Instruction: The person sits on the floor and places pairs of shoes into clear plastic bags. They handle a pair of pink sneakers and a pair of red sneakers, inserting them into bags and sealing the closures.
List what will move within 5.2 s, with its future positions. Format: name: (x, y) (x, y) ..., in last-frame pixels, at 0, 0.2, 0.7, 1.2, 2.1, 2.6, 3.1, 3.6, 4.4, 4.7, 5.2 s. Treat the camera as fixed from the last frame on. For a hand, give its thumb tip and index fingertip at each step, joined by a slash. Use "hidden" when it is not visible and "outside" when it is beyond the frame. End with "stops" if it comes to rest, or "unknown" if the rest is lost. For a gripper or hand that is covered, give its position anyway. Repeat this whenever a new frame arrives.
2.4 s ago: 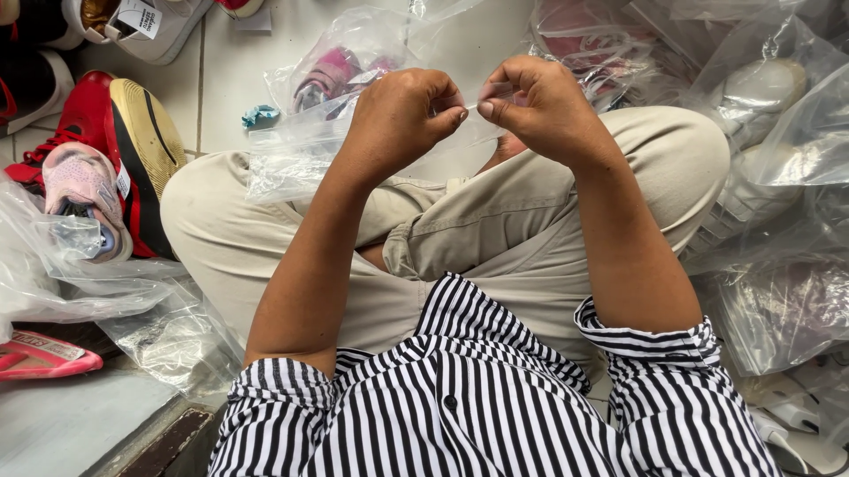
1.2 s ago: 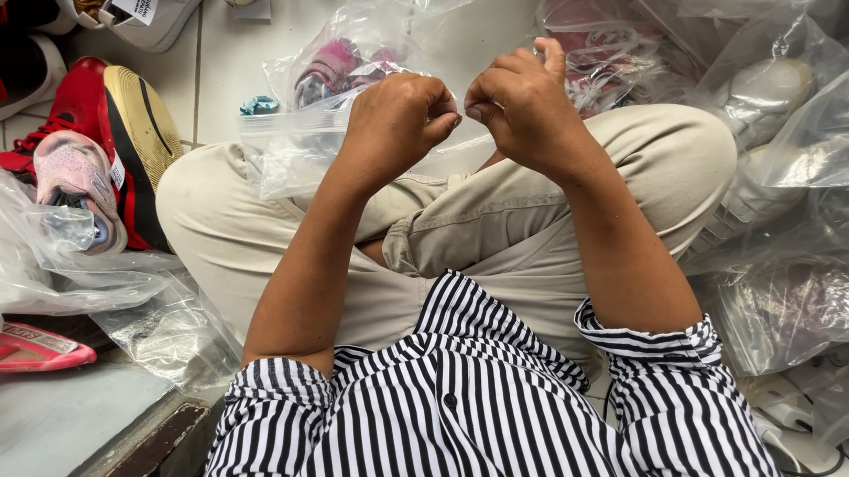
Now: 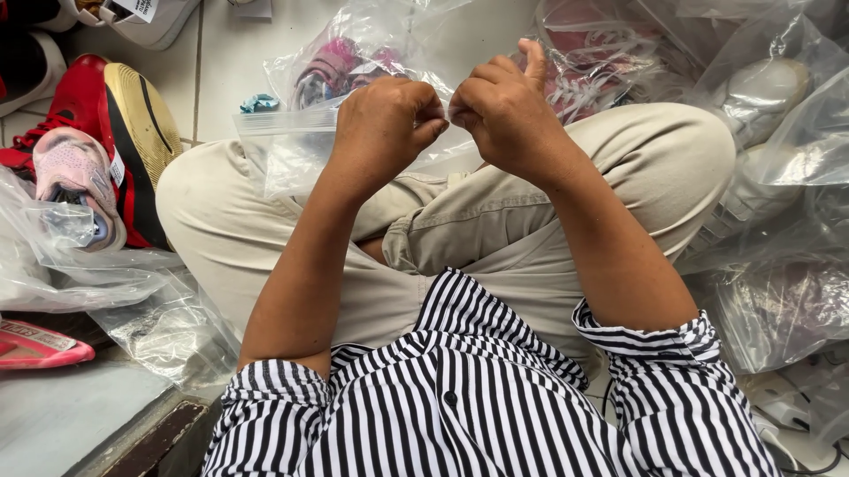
left hand: (437, 124)/(430, 121) (438, 119)/(431, 121) (418, 127)/(409, 119) (422, 125)/(416, 125) (408, 127)/(399, 132) (404, 133)/(392, 122) (401, 126)/(389, 139) (400, 137)/(391, 127) (384, 141)/(374, 156) (385, 150)/(372, 133) (374, 146)/(360, 154)
right hand: (461, 110)/(459, 117) (466, 108)/(462, 116) (471, 122)/(459, 109) (458, 114)/(449, 121) (442, 122)/(437, 128) (447, 117)/(443, 126) (417, 124)/(419, 127) (427, 120)/(426, 125) (408, 134)/(409, 142) (411, 132)/(413, 138) (392, 141)/(394, 146)

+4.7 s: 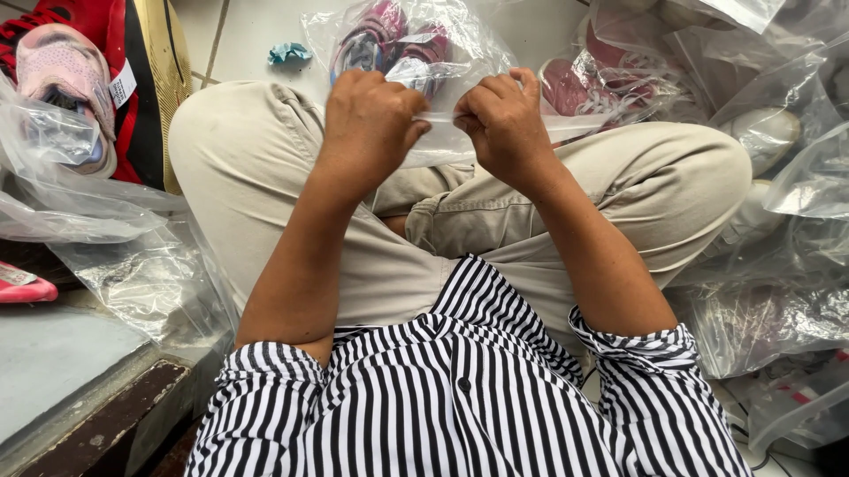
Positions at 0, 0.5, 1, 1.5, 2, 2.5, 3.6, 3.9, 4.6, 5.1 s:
left hand: (430, 127)/(420, 108) (424, 120)/(410, 125) (425, 120)/(421, 78) (419, 114)/(405, 112) (427, 115)/(414, 112) (417, 104)/(407, 107) (407, 99)/(400, 102) (407, 98)/(401, 102) (396, 94)/(387, 103) (401, 90)/(394, 108)
right hand: (460, 114)/(465, 120) (445, 118)/(450, 123) (451, 111)/(452, 118) (425, 113)/(433, 110) (429, 111)/(441, 115) (429, 105)/(432, 106) (423, 101)/(428, 108) (424, 100)/(429, 107) (423, 102)/(427, 107) (409, 110)/(424, 109)

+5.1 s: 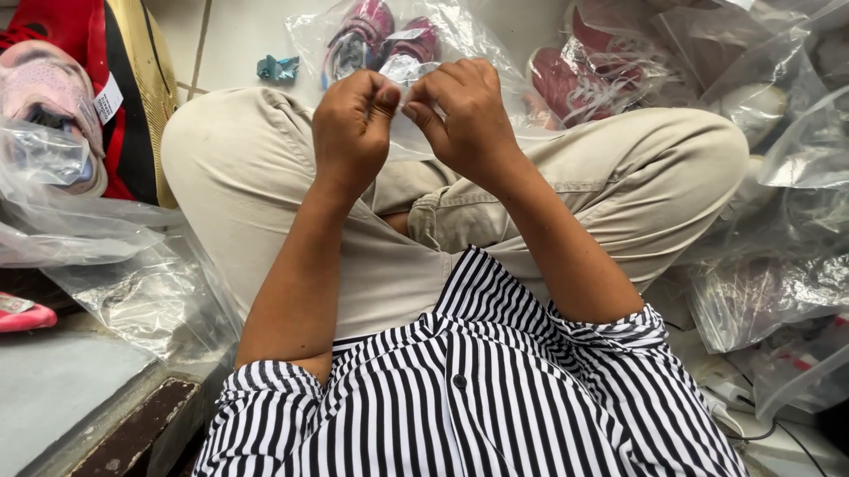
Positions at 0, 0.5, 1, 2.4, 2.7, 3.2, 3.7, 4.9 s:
clear zip bag with pink sneakers: (395, 58) (390, 79) (388, 83) (472, 108) (527, 22) (525, 42) (507, 41) (500, 74)
large clear zip bag: (149, 298) (149, 298) (149, 298) (149, 298) (149, 298) (149, 298) (149, 298) (181, 278)
left hand: (394, 86)/(388, 105) (294, 52)/(309, 73) (267, 55)/(285, 77) (400, 115)/(371, 69) (503, 125)/(479, 108) (517, 116)/(518, 78) (493, 125)/(515, 112) (197, 185)/(214, 194)
right hand: (403, 105)/(418, 104) (489, 106)/(501, 108) (543, 120)/(557, 132) (502, 77)/(500, 62) outside outside (547, 69)/outside (281, 190)/(262, 177)

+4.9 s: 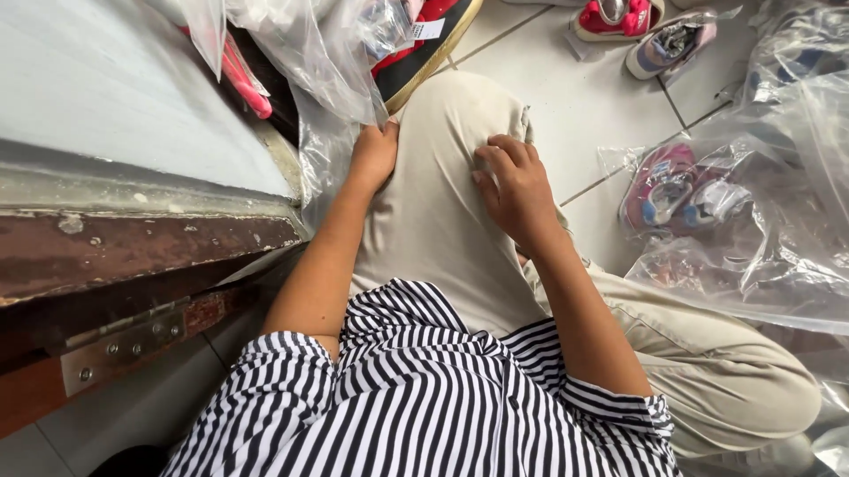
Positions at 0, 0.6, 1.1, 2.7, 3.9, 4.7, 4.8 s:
large clear zip bag: (325, 166) (437, 179) (697, 173) (779, 206) (647, 194) (629, 154) (629, 154)
left hand: (393, 119)/(387, 134) (618, 207)/(619, 192) (636, 206)/(636, 165) (678, 83)/(684, 11) (631, 174)/(639, 158) (550, 76)/(546, 69) (475, 25)/(462, 2)
right hand: (480, 171)/(480, 153) (548, 147)/(517, 142) (748, 180)/(798, 169) (785, 285)/(791, 279) (606, 278)/(609, 280) (560, 140)/(554, 140) (516, 92)/(508, 90)

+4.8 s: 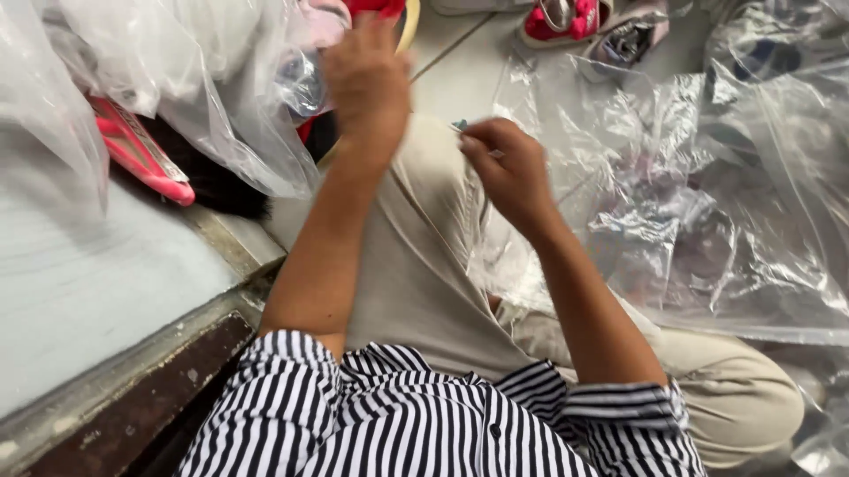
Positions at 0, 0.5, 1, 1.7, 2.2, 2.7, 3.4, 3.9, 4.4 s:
large clear zip bag: (590, 186) (590, 186) (590, 186) (590, 186) (590, 186) (590, 186) (590, 186) (590, 186) (545, 196)
pale pink knit sneakers: (308, 60) (328, 37) (579, 2) (619, 6) (619, 6) (619, 6) (619, 6) hidden hidden
red and black sneaker with white tag: (385, 20) (385, 20) (385, 20) (385, 20) (387, 17) (501, 19) (499, 46) (588, 122) (735, 356)
red and black sneaker: outside outside outside outside outside (360, 9) (385, 42) (386, 62) (386, 62)
small crumpled blue scrap: (460, 126) (460, 126) (460, 126) (460, 126) (460, 126) (460, 126) (535, 134) (598, 142) (743, 464)
left hand: (415, 60)/(396, 39) (343, 81)/(302, 35) (530, 42)/outside (304, 83)/(267, 23) (335, 44)/(307, 28) (375, 68)/(342, 15) (409, 72)/(401, 55) (502, 157)/(498, 107) (521, 272)/(526, 273)
right hand: (468, 143)/(460, 141) (362, 111)/(353, 67) (547, 40)/outside (413, 74)/(434, 50) (400, 55)/(452, 29) outside (461, 127)/(500, 70) (613, 140)/(604, 129) (764, 474)/(753, 417)

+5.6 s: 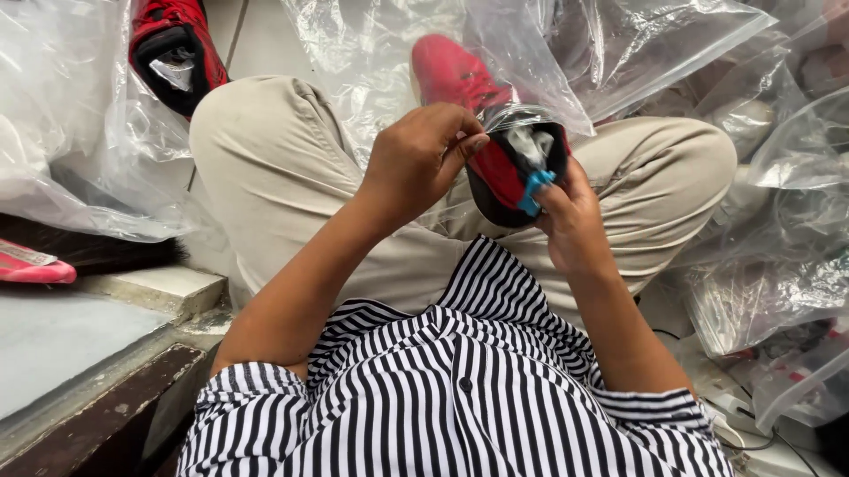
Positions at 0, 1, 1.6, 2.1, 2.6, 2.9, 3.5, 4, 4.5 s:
large clear zip bag: (438, 73) (390, 26) (362, 24) (395, 42) (402, 31) (439, 13) outside (352, 33) (308, 13)
red and black sneaker with white tag: (494, 130) (449, 27) (393, 2) stops
red and black sneaker: (176, 53) (176, 53) (176, 53) (176, 49) (218, 19) outside (561, 189) (534, 219) (442, 122)
small crumpled blue scrap: (536, 191) (466, 81) (414, 106) (414, 106) (414, 106) (414, 106) hidden hidden hidden
left hand: (480, 132)/(474, 133) (430, 134)/(431, 112) (421, 102)/(429, 105) (451, 141)/(448, 139) (442, 146)/(440, 128) (441, 160)/(441, 124) (433, 107)/(428, 70) (426, 105)/(409, 75) (430, 124)/(439, 94)
right hand: (525, 181)/(534, 150) (467, 82)/(479, 69) (218, 104)/(220, 84) (177, 101)/(205, 60) (269, 65)/(261, 23) (326, 27)/outside (627, 243)/(648, 196) (629, 257)/(627, 199) (485, 168)/(500, 136)

